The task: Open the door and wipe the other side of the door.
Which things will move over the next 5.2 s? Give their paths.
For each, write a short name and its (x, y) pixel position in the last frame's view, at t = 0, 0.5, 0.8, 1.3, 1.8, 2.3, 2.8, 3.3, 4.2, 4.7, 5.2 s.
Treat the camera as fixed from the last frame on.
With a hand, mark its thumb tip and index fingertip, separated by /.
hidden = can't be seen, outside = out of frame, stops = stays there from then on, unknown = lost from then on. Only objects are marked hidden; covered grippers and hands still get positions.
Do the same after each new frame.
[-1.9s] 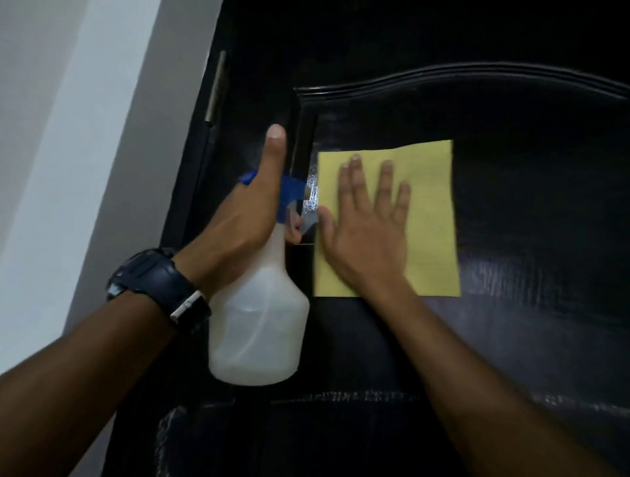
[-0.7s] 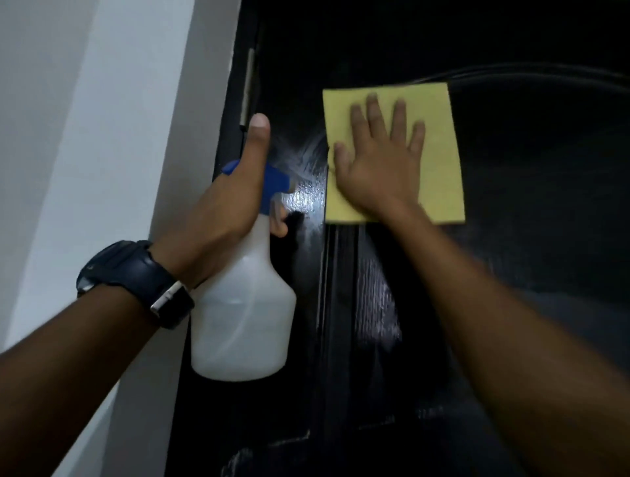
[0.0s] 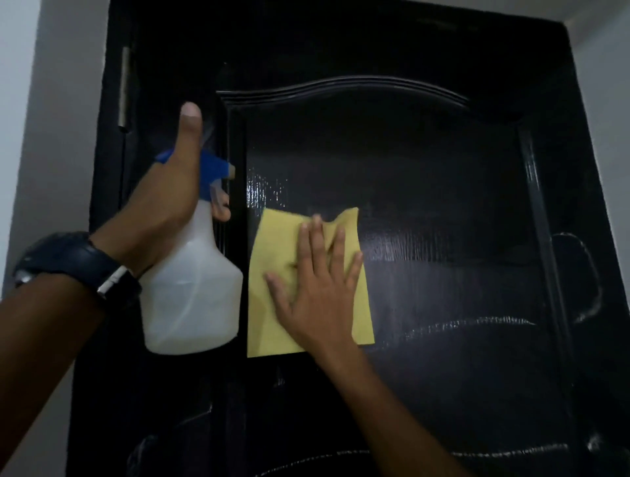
white spray bottle with blue nozzle: (195, 270) (241, 272) (314, 283) (538, 312) (564, 304) (562, 307) (541, 349) (515, 399) (447, 411) (410, 418) (310, 468)
yellow cleaning cloth: (310, 282) (323, 277) (454, 244) (605, 263) (552, 188) (551, 204) (544, 335) (526, 341) (464, 273) (414, 278) (358, 319)
left hand: (192, 105)/(240, 176) (241, 115)/(277, 198) (326, 138)/(357, 203) (546, 187)/(541, 249) (564, 191)/(558, 248) (564, 190)/(555, 244) (539, 230)/(510, 283) (499, 271)/(465, 321) (421, 290)/(408, 322) (396, 295)/(382, 333) (277, 332)/(294, 354)
right hand: (272, 273)/(309, 228) (307, 260)/(314, 227) (464, 239)/(472, 223) (576, 252)/(594, 214) (529, 181)/(551, 149) (532, 197)/(533, 169) (509, 332)/(513, 289) (489, 338)/(496, 295) (431, 275)/(442, 235) (381, 287)/(387, 240) (320, 343)/(315, 287)

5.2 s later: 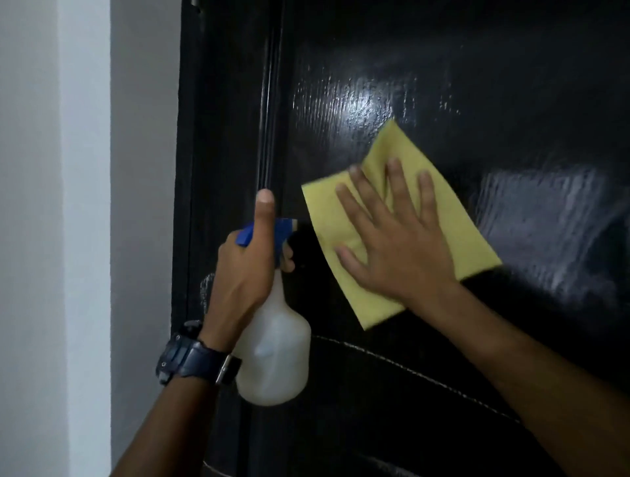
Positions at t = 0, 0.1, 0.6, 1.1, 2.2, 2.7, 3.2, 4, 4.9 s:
white spray bottle with blue nozzle: (274, 327) (255, 328) (149, 322) (125, 362) (70, 390) (123, 415) outside outside outside
yellow cleaning cloth: (396, 226) (365, 168) (298, 335) (263, 218) (240, 361) (342, 420) outside outside outside
left hand: (254, 199)/(299, 238) (230, 200)/(274, 247) (139, 207)/(189, 265) (122, 260)/(169, 309) (65, 287)/(136, 324) (128, 306)/(193, 339) (375, 409)/(435, 450) (566, 460)/outside (506, 428)/(491, 469)
right hand: (343, 240)/(350, 181) (310, 184)/(328, 126) (268, 329)/(281, 285) (225, 223)/(253, 181) (201, 385)/(205, 339) unknown

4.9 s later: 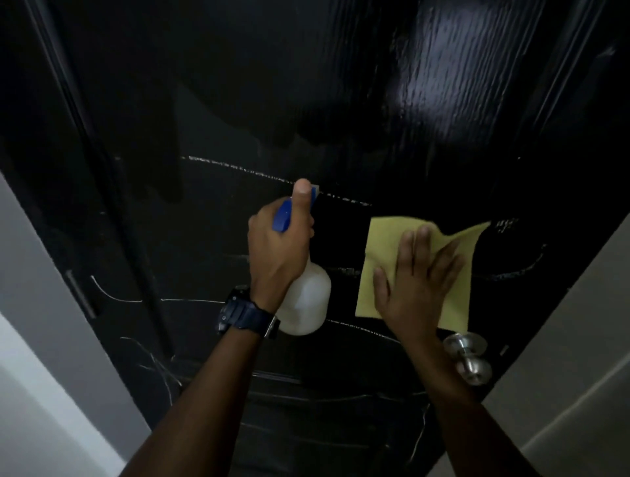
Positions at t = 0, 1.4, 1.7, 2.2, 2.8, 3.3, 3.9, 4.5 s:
white spray bottle with blue nozzle: (307, 280) (130, 260) (67, 271) (119, 304) (221, 388) (257, 401) (199, 399) (153, 394)
yellow cleaning cloth: (417, 273) (234, 167) (132, 168) (299, 205) (397, 300) (397, 303) (234, 263) (373, 299)
left hand: (299, 183)/(309, 230) (93, 171)/(144, 215) (18, 183)/(85, 223) (91, 225)/(149, 253) (199, 303)/(223, 331) (246, 319)/(256, 347) (176, 323)/(197, 351) (122, 314)/(163, 338)
right hand: (379, 260)/(412, 225) (198, 210)/(169, 153) (107, 198)/(75, 142) (270, 235)/(253, 192) (363, 302)/(375, 266) (359, 306)/(375, 268) (226, 297)/(187, 272) (351, 317)/(331, 288)

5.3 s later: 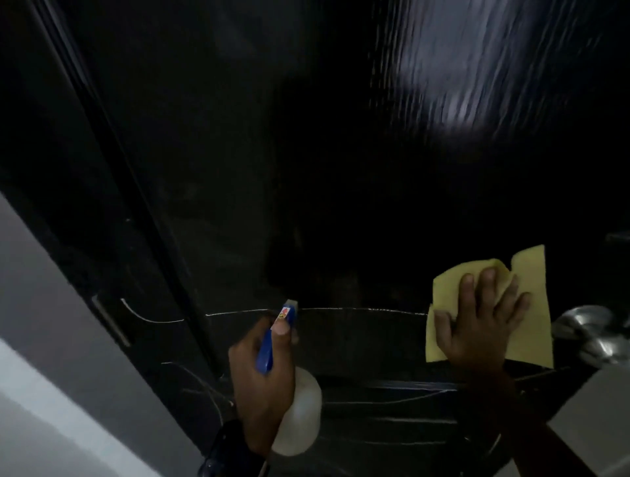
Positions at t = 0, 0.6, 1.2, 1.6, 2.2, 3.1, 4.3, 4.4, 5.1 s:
white spray bottle with blue nozzle: (298, 393) (286, 414) (291, 398) (297, 375) (302, 390) (319, 396) (258, 427) (256, 426) (253, 422)
yellow cleaning cloth: (490, 310) (476, 339) (463, 362) (479, 305) (477, 333) (471, 341) (362, 353) (360, 355) (417, 344)
left hand: (272, 320)/(295, 344) (262, 361)/(302, 346) (264, 388)/(306, 353) (281, 369)/(309, 327) (295, 382)/(313, 336) (328, 388)/(334, 350) (256, 425)/(274, 375) (253, 423)/(274, 375) (254, 404)/(269, 379)
right hand: (436, 302)/(470, 268) (443, 324)/(477, 298) (429, 345)/(459, 322) (430, 297)/(491, 265) (425, 323)/(477, 286) (429, 333)/(476, 306) (326, 370)/(326, 337) (332, 377)/(324, 345) (376, 354)/(383, 317)

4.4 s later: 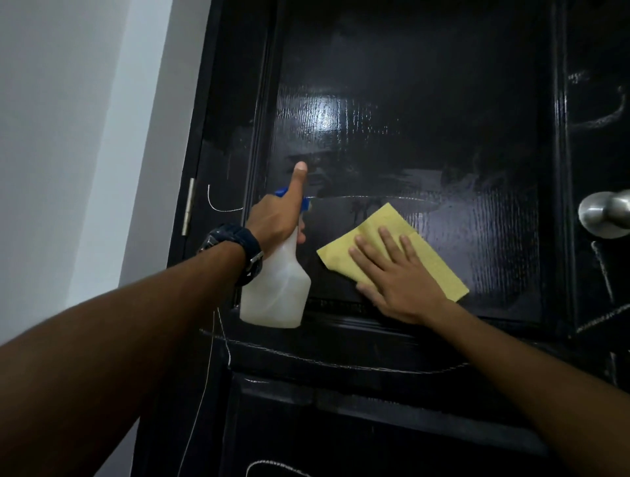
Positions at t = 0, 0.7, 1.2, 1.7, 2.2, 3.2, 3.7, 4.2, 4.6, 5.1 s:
white spray bottle with blue nozzle: (279, 270) (277, 265) (272, 268) (268, 271) (235, 278) (180, 258) (134, 250) (156, 280) (133, 296) (137, 312)
yellow cleaning cloth: (392, 256) (449, 236) (444, 238) (398, 251) (387, 237) (298, 178) (269, 215) (235, 201) (231, 286) (230, 224)
left hand: (303, 163)/(311, 218) (305, 164)/(307, 216) (296, 171)/(301, 220) (295, 174)/(293, 224) (264, 183)/(265, 230) (217, 171)/(218, 215) (170, 155)/(182, 195) (175, 191)/(185, 232) (166, 205)/(163, 246) (169, 221)/(166, 262)
right hand: (360, 285)/(355, 251) (408, 253)/(413, 218) (399, 241)/(421, 204) (360, 237)/(360, 195) (345, 233)/(363, 193) (260, 174)/(288, 141) (234, 210)/(244, 184) (203, 201)/(216, 173) (201, 286)/(206, 262) (198, 220)/(205, 193)

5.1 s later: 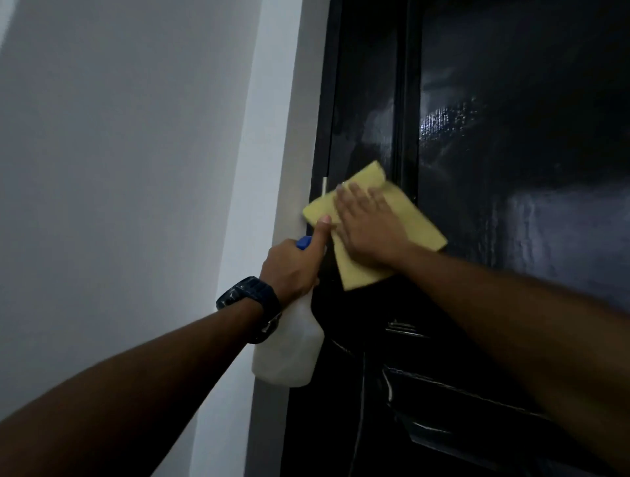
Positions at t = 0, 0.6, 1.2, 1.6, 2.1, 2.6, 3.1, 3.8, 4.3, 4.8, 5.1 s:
white spray bottle with blue nozzle: (293, 327) (277, 385) outside outside outside outside outside outside outside outside outside
yellow cleaning cloth: (372, 224) (362, 265) (365, 391) (366, 334) (370, 401) outside (369, 430) outside outside outside outside
left hand: (327, 216)/(316, 268) (302, 271)/(297, 319) (262, 417)/(254, 454) (257, 446)/outside (278, 463)/outside outside outside (554, 433)/outside outside outside outside
right hand: (338, 221)/(341, 190) (326, 274)/(331, 238) (327, 415)/(323, 366) (328, 368)/(328, 313) (340, 423)/(333, 373) outside (343, 447)/(338, 393) unknown

